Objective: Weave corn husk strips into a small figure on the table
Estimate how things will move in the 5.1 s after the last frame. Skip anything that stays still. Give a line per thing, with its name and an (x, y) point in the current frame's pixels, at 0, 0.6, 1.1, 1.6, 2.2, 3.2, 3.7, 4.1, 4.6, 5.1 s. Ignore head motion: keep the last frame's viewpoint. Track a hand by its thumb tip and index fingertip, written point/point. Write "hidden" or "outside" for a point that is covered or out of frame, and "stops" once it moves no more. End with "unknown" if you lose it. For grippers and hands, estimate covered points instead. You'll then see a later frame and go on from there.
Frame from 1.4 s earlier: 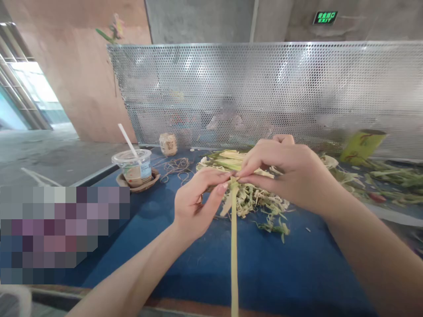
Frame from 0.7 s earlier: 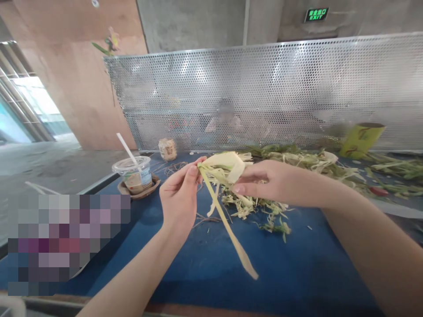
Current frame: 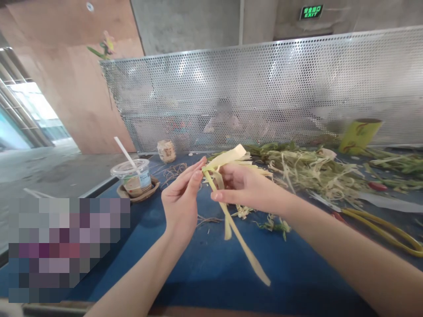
woven corn husk strips: (210, 171) (216, 172) (247, 149) (234, 154) (230, 190) (224, 182) (225, 182) (219, 177) (216, 176) (228, 172)
left hand: (201, 172)/(203, 165) (213, 182)/(216, 181) (206, 187)/(212, 178) (171, 271)/(168, 258) (242, 192)/(239, 189) (225, 182)/(231, 183) (229, 184)/(232, 184) (223, 180)/(221, 183) (210, 170)/(214, 163) (223, 180)/(223, 161)
right hand: (212, 199)/(208, 186) (212, 182)/(209, 170) (244, 141)/(242, 142) (233, 152)/(226, 151) (233, 194)/(241, 199) (234, 180)/(226, 174) (237, 175)/(231, 174) (230, 184)/(232, 191) (227, 188)/(218, 184) (220, 183)/(222, 186)

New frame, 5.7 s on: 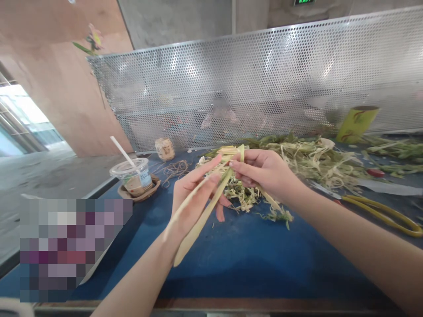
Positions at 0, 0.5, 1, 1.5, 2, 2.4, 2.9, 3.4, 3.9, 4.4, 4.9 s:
woven corn husk strips: (236, 158) (237, 158) (227, 169) (219, 173) (222, 167) (228, 171) (234, 165) (233, 166) (227, 170) (234, 175) (226, 164)
left hand: (222, 174)/(219, 152) (193, 156)/(207, 158) (235, 180)/(226, 158) (235, 182)/(227, 178) (233, 180)/(227, 161) (243, 194)/(210, 151) (236, 187)/(212, 150) (211, 164)/(223, 159) (231, 175)/(229, 180) (235, 181)/(234, 188) (230, 178)/(231, 168)
right hand: (230, 164)/(228, 167) (232, 164)/(230, 170) (230, 165)/(229, 169) (231, 173)/(240, 185) (237, 173)/(242, 184) (225, 187)/(242, 189) (229, 179)/(237, 178) (233, 154)/(234, 174) (226, 172)/(227, 175) (230, 162)/(236, 170) (232, 163)/(223, 160)

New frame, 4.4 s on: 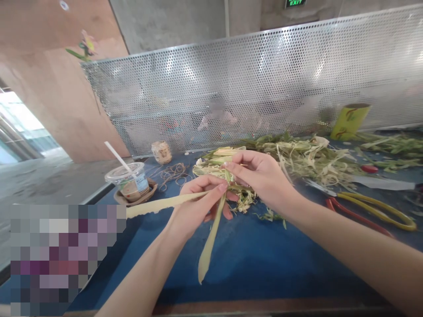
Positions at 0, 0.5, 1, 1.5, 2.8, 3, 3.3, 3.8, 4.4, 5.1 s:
woven corn husk strips: (227, 177) (220, 166) (205, 166) (203, 169) (224, 177) (224, 179) (224, 177) (229, 197) (238, 210) (242, 206)
left hand: (229, 183)/(228, 189) (223, 180)/(225, 170) (213, 171)/(215, 169) (211, 172)/(206, 169) (229, 185)/(226, 180) (231, 188)/(230, 180) (228, 183)/(229, 183) (237, 197)/(235, 191) (243, 208)/(240, 213) (242, 198)/(245, 213)
right hand: (223, 165)/(229, 172) (226, 165)/(216, 162) (231, 185)/(214, 167) (221, 190)/(216, 190) (224, 181)/(229, 176) (225, 178)/(241, 175) (221, 174)/(229, 175) (220, 210)/(210, 219) (228, 213)/(218, 215) (225, 177)/(216, 161)

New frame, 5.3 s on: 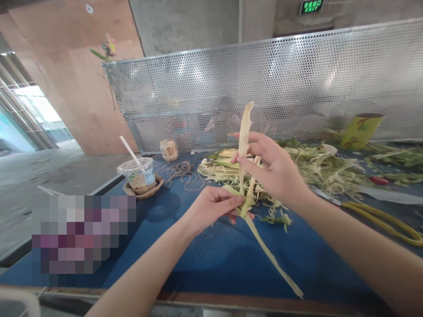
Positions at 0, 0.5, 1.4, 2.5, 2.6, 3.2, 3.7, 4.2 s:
woven corn husk strips: (245, 204) (240, 199) (240, 193) (238, 192) (238, 192) (240, 189) (238, 185) (235, 182)
left hand: (246, 199)/(252, 210) (240, 192)/(246, 196) (241, 208)/(245, 195) (239, 202)/(243, 198) (239, 201)/(242, 197) (240, 200)/(242, 198) (233, 195)/(240, 189) (236, 194)/(237, 185)
right hand: (240, 160)/(232, 139) (247, 191)/(227, 190) (245, 189)/(245, 193) (239, 188)/(235, 192) (239, 185)/(236, 190) (249, 186)/(253, 195) (248, 184)/(252, 191) (235, 181)/(239, 184)

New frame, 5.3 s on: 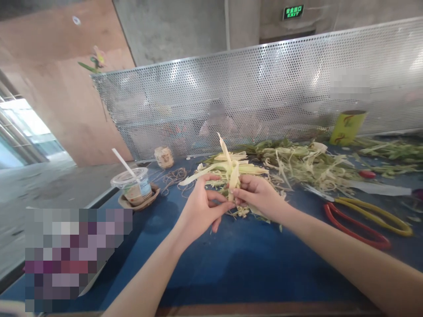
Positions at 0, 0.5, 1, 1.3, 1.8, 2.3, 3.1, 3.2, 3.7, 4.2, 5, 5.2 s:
woven corn husk strips: (233, 185) (234, 191) (255, 175) (252, 176) (250, 180) (253, 178) (234, 174) (230, 175) (230, 185) (217, 190) (218, 183) (219, 185)
left hand: (235, 202)/(221, 181) (242, 214)/(226, 190) (251, 257)/(237, 220) (246, 273)/(236, 234) (242, 183)/(241, 179) (237, 194)/(228, 194) (240, 185)/(247, 166) (236, 178)/(247, 177) (235, 183)/(248, 189) (228, 190)/(231, 187) (221, 180)/(226, 175) (223, 183)/(226, 178)
right hand: (227, 193)/(229, 191) (230, 202)/(227, 193) (249, 173)/(249, 167) (246, 177)/(245, 173) (242, 184)/(241, 180) (252, 173)/(252, 171) (233, 169)/(233, 165) (229, 174)/(228, 170) (225, 163)/(231, 167) (228, 197)/(223, 191) (224, 201)/(235, 197) (222, 206)/(229, 214)

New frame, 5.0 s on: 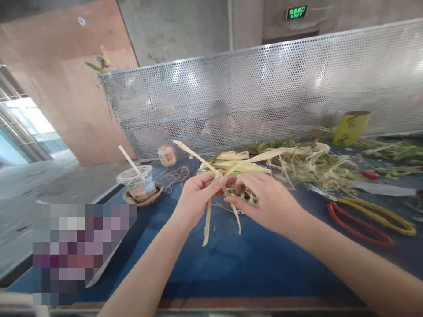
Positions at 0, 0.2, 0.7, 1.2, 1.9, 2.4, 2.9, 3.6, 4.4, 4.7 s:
woven corn husk strips: (223, 180) (223, 182) (224, 181) (227, 178) (237, 187) (241, 188) (241, 185) (243, 186) (243, 188) (245, 190)
left hand: (226, 177)/(231, 172) (228, 179)/(231, 175) (229, 179)/(234, 174) (229, 181)/(237, 170) (233, 191)/(233, 174) (229, 190)/(237, 183) (230, 189)/(235, 187) (245, 204)/(239, 190) (250, 190)/(255, 190) (256, 194)/(259, 196)
right hand: (229, 197)/(239, 193) (227, 202)/(233, 210) (232, 197)/(237, 208) (241, 182)/(241, 169) (235, 192)/(225, 183) (236, 191)/(235, 188) (241, 183)/(242, 183) (242, 187)/(241, 184) (244, 182)/(243, 185) (244, 182)/(248, 186)

